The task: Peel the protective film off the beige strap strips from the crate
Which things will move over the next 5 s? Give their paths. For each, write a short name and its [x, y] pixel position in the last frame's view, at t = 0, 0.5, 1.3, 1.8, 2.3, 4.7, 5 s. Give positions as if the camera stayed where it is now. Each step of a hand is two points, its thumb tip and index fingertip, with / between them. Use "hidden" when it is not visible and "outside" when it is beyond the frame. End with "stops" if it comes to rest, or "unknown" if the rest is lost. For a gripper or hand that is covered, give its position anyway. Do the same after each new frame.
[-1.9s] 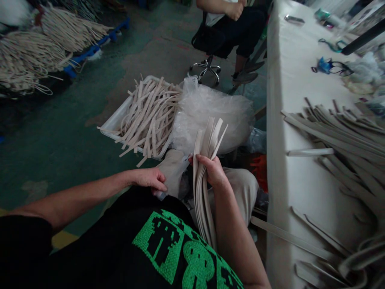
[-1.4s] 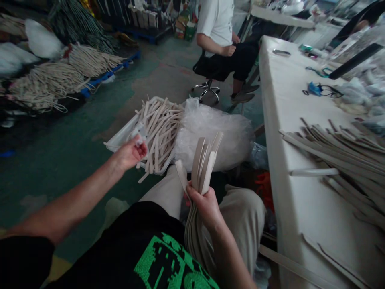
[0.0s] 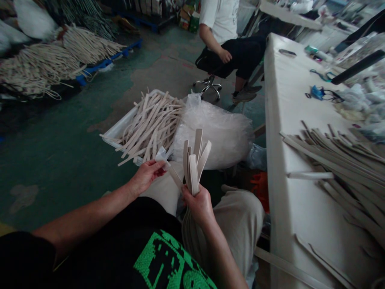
bundle of beige strap strips: [193, 193] [190, 194] [187, 207] [195, 207] [186, 212] hidden [194, 208]
single beige strap strip: [176, 177] [174, 180] [169, 184] [175, 191] [169, 189] [171, 189] [174, 196]
translucent plastic film sleeve: [161, 157] [163, 161] [152, 165] [145, 170] [137, 170] [163, 173] [162, 166]
left hand: [167, 163]/[163, 163] [169, 164]/[164, 165] [163, 174]/[160, 178] [161, 179]/[155, 181] [159, 181]/[161, 179] [171, 185]/[170, 183] [170, 181]/[169, 178]
right hand: [182, 188]/[184, 191] [181, 189]/[182, 193] [171, 201]/[177, 208] [180, 201]/[186, 210] [173, 206]/[174, 215] unknown

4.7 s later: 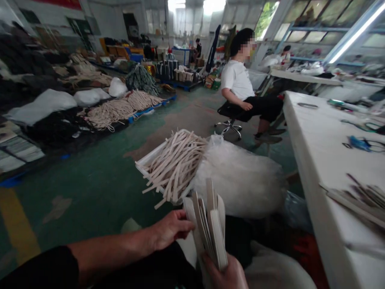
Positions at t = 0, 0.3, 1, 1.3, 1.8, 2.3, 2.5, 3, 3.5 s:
bundle of beige strap strips: hidden [220, 261] [229, 266] [246, 278] [242, 269] [256, 277] [250, 260] [250, 250] [275, 254]
single beige strap strip: [195, 229] [198, 239] [205, 231] [199, 218] [193, 221] [177, 239] [178, 270] [192, 281] [210, 242]
translucent plastic film sleeve: [188, 209] [189, 200] [192, 213] [196, 215] [188, 220] [176, 235] [178, 270] [192, 281] [203, 242]
left hand: [196, 224]/[194, 221] [196, 219]/[193, 215] [209, 249]/[207, 242] [205, 238]/[198, 233] [203, 242]/[212, 247] [171, 165]/[176, 165] [208, 214]/[207, 222] [232, 253]/[231, 258] [197, 254]/[192, 252]

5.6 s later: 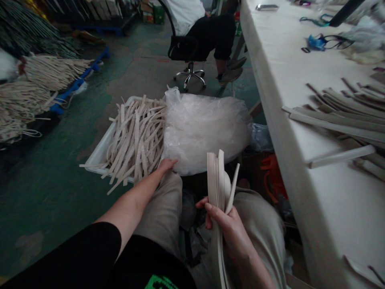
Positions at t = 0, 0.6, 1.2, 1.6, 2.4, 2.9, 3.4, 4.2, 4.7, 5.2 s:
bundle of beige strap strips: [218, 209] [215, 212] [216, 209] [217, 201] [214, 201] [209, 190] [206, 181] [174, 224] [198, 206] [209, 207]
translucent plastic film sleeve: hidden hidden hidden hidden hidden hidden [155, 163] [144, 204] [168, 195] [185, 189]
left hand: [177, 161]/[174, 163] [165, 168]/[163, 172] [173, 153]/[171, 159] [183, 151]/[182, 155] [168, 141]/[166, 142] unknown

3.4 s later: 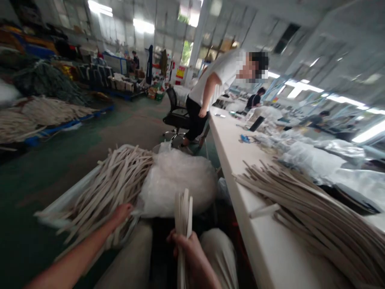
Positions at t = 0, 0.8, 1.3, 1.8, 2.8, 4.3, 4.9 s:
bundle of beige strap strips: [183, 233] [149, 288] [175, 259] [184, 260] [185, 258] [176, 283] [169, 280]
translucent plastic film sleeve: [134, 215] [122, 261] [150, 247] [165, 240] [158, 249] [148, 215] [143, 230]
single beige strap strip: hidden hidden hidden hidden hidden [165, 243] [155, 242]
left hand: [144, 207]/[134, 214] [123, 265]/[125, 260] [137, 278]/[144, 253] unknown
right hand: [172, 236]/[170, 239] [134, 255]/[134, 250] [165, 229]/[167, 230] [177, 225]/[177, 229] [177, 229]/[179, 226] [163, 281]/outside [153, 282]/outside

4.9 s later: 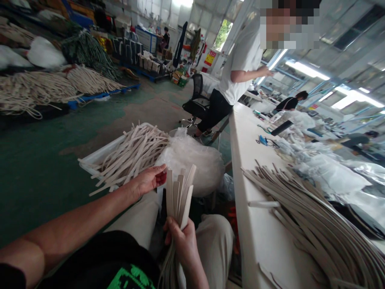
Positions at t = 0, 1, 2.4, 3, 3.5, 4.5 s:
translucent plastic film sleeve: [161, 186] [161, 186] [157, 189] [156, 185] [161, 190] [166, 214]
left hand: [165, 166]/[164, 170] [164, 168]/[165, 171] [160, 172]/[162, 175] [159, 167]/[160, 172] [164, 178]/[165, 183] [167, 219]/[162, 222]
right hand: [167, 217]/[168, 224] [167, 213]/[167, 225] [170, 207]/[169, 214] [164, 215]/[164, 223] [173, 209]/[168, 217] [170, 207]/[171, 208]

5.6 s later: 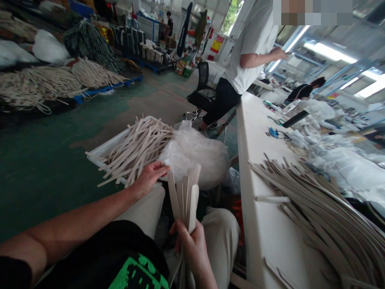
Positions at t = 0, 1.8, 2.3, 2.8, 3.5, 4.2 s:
bundle of beige strap strips: [185, 221] hidden hidden [178, 201] [184, 217] [183, 237]
translucent plastic film sleeve: [165, 169] hidden hidden hidden [158, 182] [155, 183]
single beige strap strip: [174, 197] hidden hidden hidden [173, 216] [169, 224]

